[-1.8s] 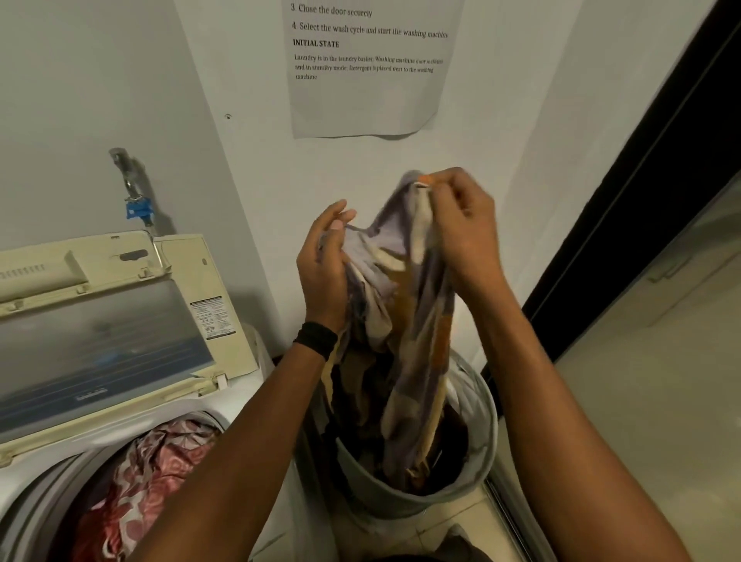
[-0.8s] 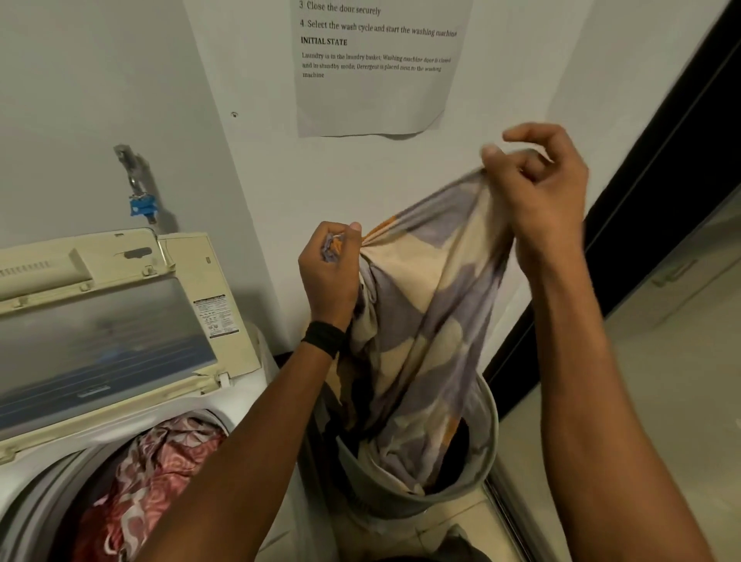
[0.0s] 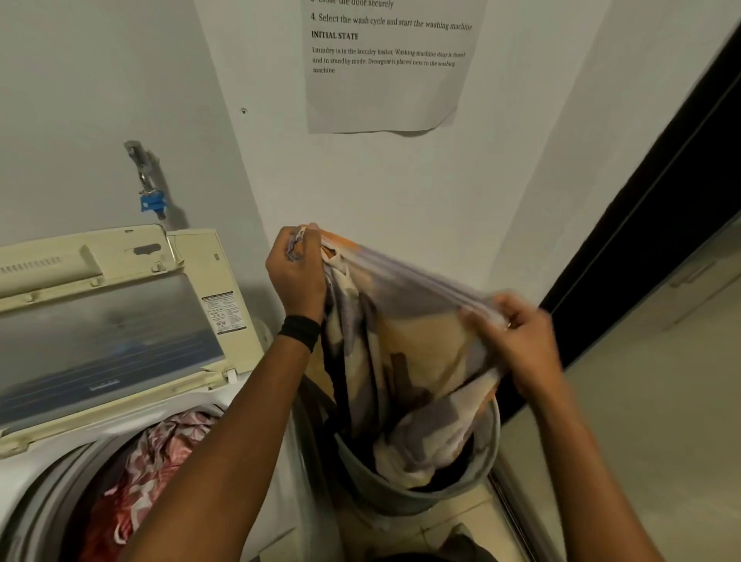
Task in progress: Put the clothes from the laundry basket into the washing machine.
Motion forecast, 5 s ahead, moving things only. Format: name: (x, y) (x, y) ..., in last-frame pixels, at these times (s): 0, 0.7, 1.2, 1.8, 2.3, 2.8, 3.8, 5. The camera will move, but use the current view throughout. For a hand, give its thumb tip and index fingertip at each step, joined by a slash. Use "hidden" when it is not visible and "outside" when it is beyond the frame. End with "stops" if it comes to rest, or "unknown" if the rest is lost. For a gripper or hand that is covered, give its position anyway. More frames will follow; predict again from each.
purple, yellow and orange patterned sheet: (405, 353) (405, 386) (423, 340) (397, 368) (406, 345) (398, 310) (415, 349) (411, 325)
left hand: (312, 228)/(318, 246) (370, 240)/(367, 254) (338, 232)/(343, 240) (358, 248)/(355, 256) (384, 220)/(381, 222) (406, 188)/(394, 186) (408, 270)/(375, 223) (439, 283)/(379, 209)
right hand: (462, 314)/(471, 320) (390, 282)/(386, 263) (468, 213)/(472, 224) (378, 307)/(390, 275) (421, 226)/(421, 222) (351, 320)/(394, 273) (387, 275)/(400, 212) (428, 213)/(432, 205)

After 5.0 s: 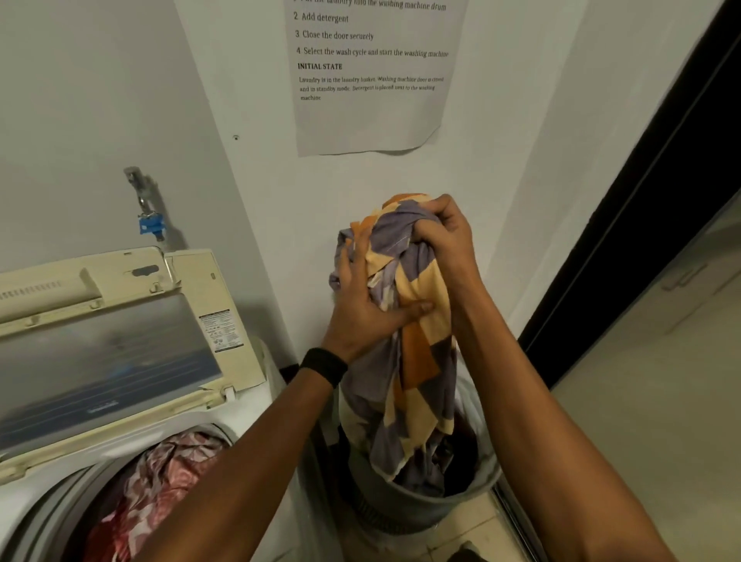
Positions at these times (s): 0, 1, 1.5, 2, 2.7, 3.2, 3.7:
purple, yellow and orange patterned sheet: (403, 336) (419, 289) (414, 309) (403, 271) (442, 315) (427, 318) (425, 297)
left hand: (427, 294)/(368, 225) (348, 234)/(352, 245) (399, 299)/(397, 262) (374, 243)/(369, 233) (432, 287)/(384, 233) (396, 276)/(376, 260) (386, 271)/(355, 245)
right hand: (415, 227)/(418, 220) (472, 217)/(486, 201) (449, 260)/(443, 248) (424, 369)/(421, 350) (458, 240)/(472, 221) (431, 286)/(475, 230) (469, 323)/(484, 306)

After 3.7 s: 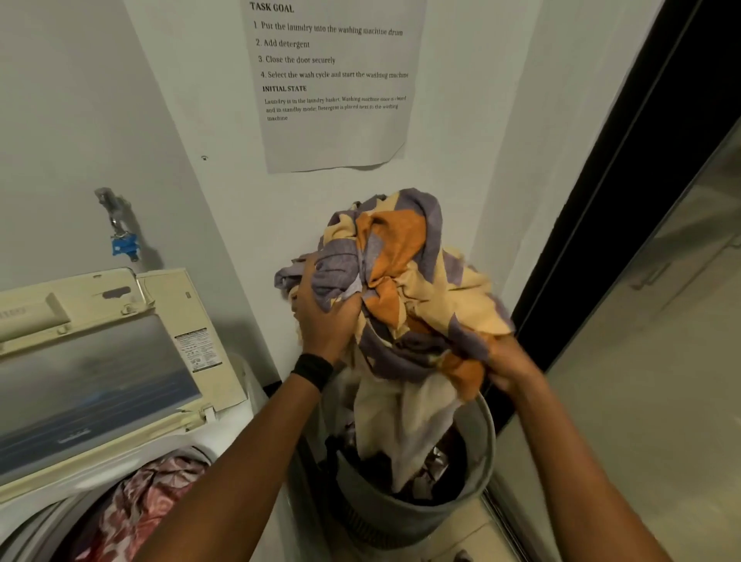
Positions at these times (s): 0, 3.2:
purple, yellow and orange patterned sheet: (399, 307) (132, 554)
left hand: (359, 283)/(329, 259) (144, 547)/(134, 503)
right hand: (442, 331)/(458, 313) outside

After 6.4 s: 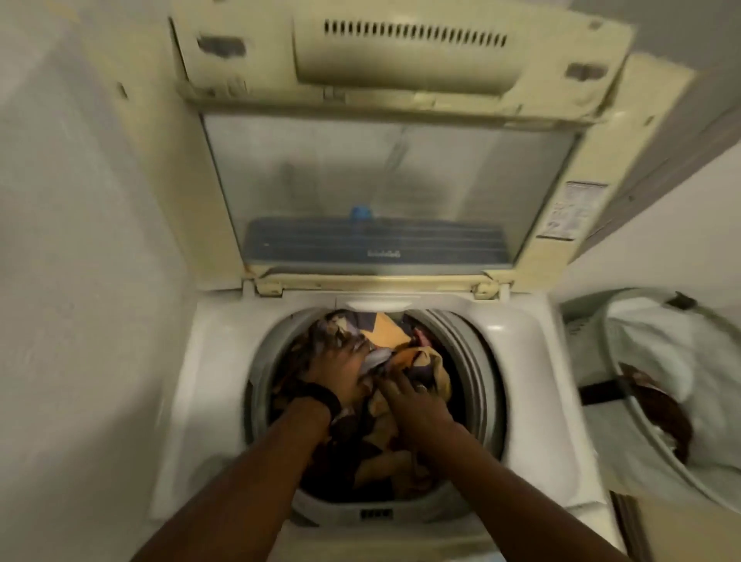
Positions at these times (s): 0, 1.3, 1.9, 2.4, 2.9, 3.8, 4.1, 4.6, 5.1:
purple, yellow and orange patterned sheet: (370, 394) (393, 377) stops
brown and white patterned cloth: (654, 411) (645, 415) (595, 417) (608, 413) (703, 398) outside outside outside outside
left hand: (375, 373)/(367, 343) (703, 397)/(685, 383) (629, 423)/(623, 418) (626, 416)/(611, 383) (716, 367)/(710, 366) outside outside outside outside
right hand: (384, 442)/(382, 371) (714, 415)/(697, 393) (632, 441)/(619, 406) (642, 391)/(642, 400) outside outside outside outside outside

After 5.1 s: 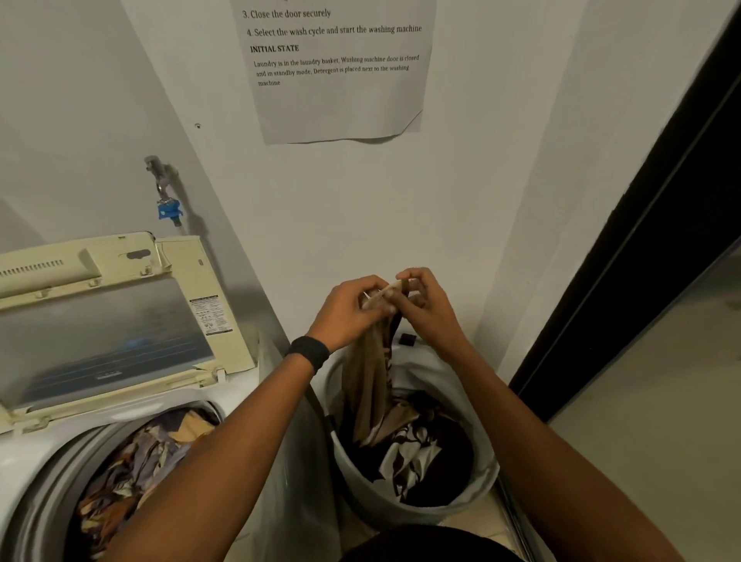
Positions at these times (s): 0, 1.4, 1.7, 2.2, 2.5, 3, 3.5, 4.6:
brown and white patterned cloth: (382, 400) (400, 390) (395, 398) (395, 394) (397, 401) (388, 381) (387, 388) (387, 388)
left hand: (395, 305)/(395, 298) (379, 283)/(400, 290) (372, 271)/(376, 306) (376, 269)/(381, 288) (376, 275)/(369, 310) (324, 261)/(335, 285) (334, 258)/(352, 279) (341, 264)/(353, 291)
right hand: (388, 291)/(396, 284) (388, 280)/(386, 288) (387, 289)/(385, 301) (399, 298)/(400, 309) (379, 295)/(384, 310) (405, 321)/(421, 332) (378, 319)/(391, 337) (389, 321)/(388, 321)

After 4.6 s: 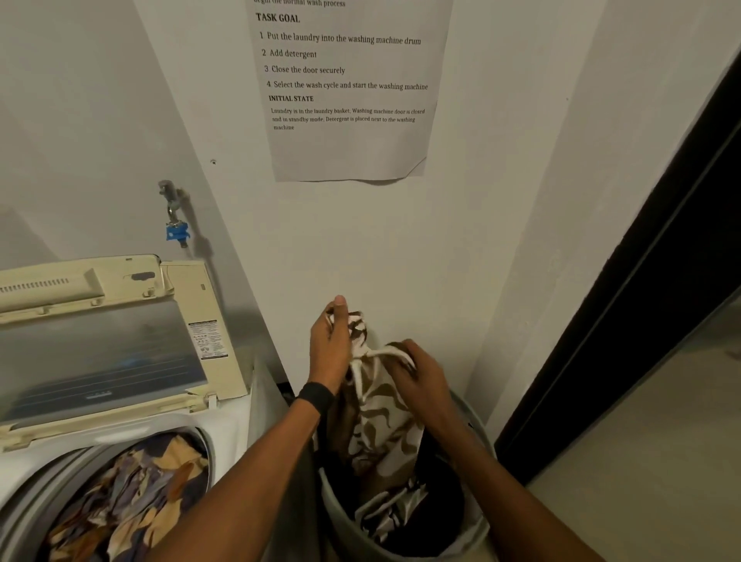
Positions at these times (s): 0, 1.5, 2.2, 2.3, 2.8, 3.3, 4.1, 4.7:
brown and white patterned cloth: (380, 426) (379, 436) (380, 430) (380, 431) (392, 411) (376, 429) (376, 398) (408, 407)
left hand: (341, 298)/(351, 324) (366, 309)/(379, 326) (372, 311)/(381, 323) (366, 311)/(375, 324) (348, 301)/(357, 316) (354, 307)/(354, 323) (361, 241)/(370, 265) (405, 320)/(394, 300)
right hand: (386, 356)/(384, 356) (377, 347)/(371, 354) (374, 343)/(364, 332) (372, 348)/(366, 343) (426, 342)/(413, 337) (402, 366)/(404, 359) (343, 411)/(345, 393) (404, 309)/(393, 306)

